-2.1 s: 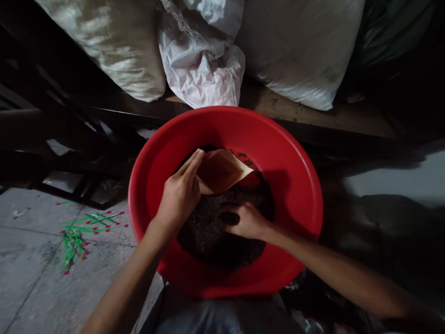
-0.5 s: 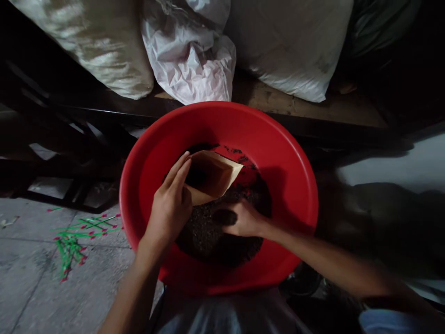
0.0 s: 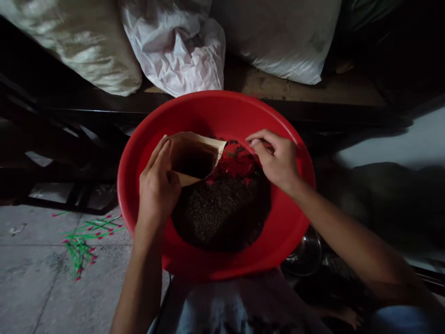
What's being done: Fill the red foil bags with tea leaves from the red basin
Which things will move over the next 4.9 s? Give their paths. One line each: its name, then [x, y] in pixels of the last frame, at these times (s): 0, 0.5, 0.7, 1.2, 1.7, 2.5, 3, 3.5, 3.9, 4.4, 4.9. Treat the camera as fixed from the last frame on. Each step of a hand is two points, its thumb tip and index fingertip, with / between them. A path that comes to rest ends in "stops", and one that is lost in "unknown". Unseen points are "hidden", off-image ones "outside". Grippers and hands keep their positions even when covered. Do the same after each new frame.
red foil bag with tan lining: [193, 159] [191, 161] [199, 160] [199, 156] [196, 156] [206, 156] [189, 150] [192, 152] [197, 159] [198, 162] [201, 162]
left hand: [170, 172]/[178, 137] [167, 177]/[175, 143] [171, 178]/[179, 145] [192, 166]/[194, 129] [175, 174]/[177, 136] [180, 174]/[191, 139] [160, 167]/[165, 127] [168, 171]/[172, 133] [172, 173]/[185, 151] [179, 174]/[186, 160] [190, 186]/[188, 171]
right hand: [246, 145]/[240, 147] [212, 233]/[208, 205] [227, 235]/[217, 220] [205, 143]/[202, 130] [225, 201]/[229, 187] [218, 165]/[216, 158] unknown

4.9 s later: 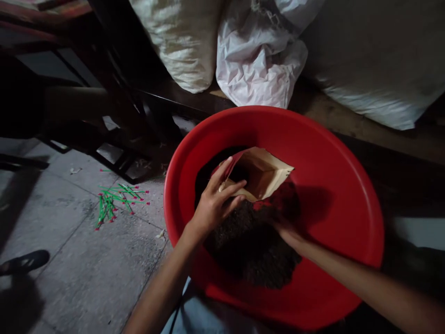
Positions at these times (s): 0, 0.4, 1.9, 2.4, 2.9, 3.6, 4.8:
left hand: [241, 196]/[248, 182] [243, 196]/[245, 191] [229, 217]/[215, 196] [232, 216]/[226, 206] [243, 214]/[234, 202] [252, 130]/[263, 123] [215, 196]/[214, 180]
right hand: [261, 216]/[261, 211] [249, 225]/[250, 212] [244, 220]/[249, 213] [245, 218]/[243, 214] [264, 219]/[261, 209] [294, 148]/[290, 140] [274, 213]/[274, 193]

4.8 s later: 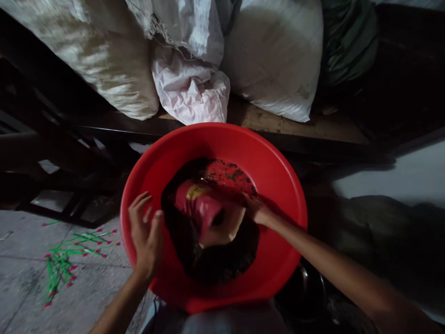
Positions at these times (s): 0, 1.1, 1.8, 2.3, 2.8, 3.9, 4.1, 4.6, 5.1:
red foil bag with tan lining: [210, 212] [220, 163] [224, 161] [223, 156] stops
left hand: [166, 213]/[163, 199] [209, 145]/[216, 134] [177, 156]/[183, 147] [206, 152]/[205, 151] [191, 182]/[190, 178] [202, 200]/[201, 198] [196, 194]/[193, 189] [235, 101]/[234, 103] [215, 103]/[221, 108]
right hand: [236, 211]/[233, 194] [242, 151]/[241, 159] [248, 154]/[243, 156] [251, 186]/[247, 185] [234, 202]/[230, 200] [204, 203]/[204, 202] [200, 198]/[202, 193] [255, 108]/[246, 111] [244, 110]/[235, 111]

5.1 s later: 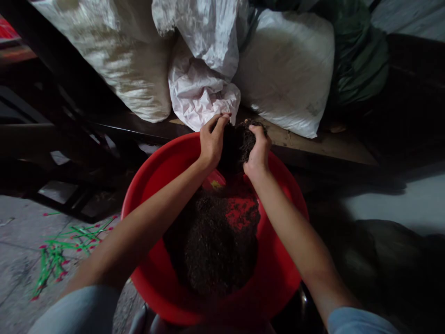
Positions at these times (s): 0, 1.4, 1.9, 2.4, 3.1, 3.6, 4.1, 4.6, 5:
red foil bag with tan lining: [222, 174] [222, 174] [222, 174] [222, 174] [222, 174] [222, 174] [222, 167] [222, 194] [219, 216]
left hand: [226, 115]/[231, 119] [207, 200]/[207, 199] [190, 192]/[202, 185] unknown
right hand: [253, 123]/[244, 123] [211, 205]/[210, 199] unknown

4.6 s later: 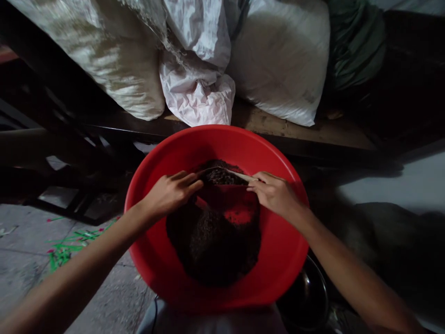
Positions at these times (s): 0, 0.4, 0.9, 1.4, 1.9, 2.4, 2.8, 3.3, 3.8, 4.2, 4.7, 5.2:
red foil bag with tan lining: [222, 186] [221, 207] [226, 195] [231, 200] [229, 197] [222, 196] [224, 201] [219, 199] [209, 200] [210, 205] [206, 207] [219, 211]
left hand: [191, 183]/[201, 184] [197, 211]/[199, 212] [201, 205]/[211, 207] [207, 203]/[209, 197] [200, 194]/[203, 197] [189, 193]/[194, 202] [196, 198]/[195, 206] [217, 200]/[211, 208] [197, 200]/[200, 204] [190, 205]/[199, 205] [197, 205]/[201, 205] [200, 209]/[203, 209]
right hand: [254, 182]/[248, 186] [241, 211]/[243, 212] [215, 208]/[209, 194] [239, 172]/[236, 161] [248, 196]/[244, 198] [254, 193]/[241, 192] [248, 196]/[244, 200] [230, 195]/[227, 205] [224, 197]/[221, 205] [224, 200]/[222, 208] [210, 201]/[211, 204] [229, 212]/[229, 205]

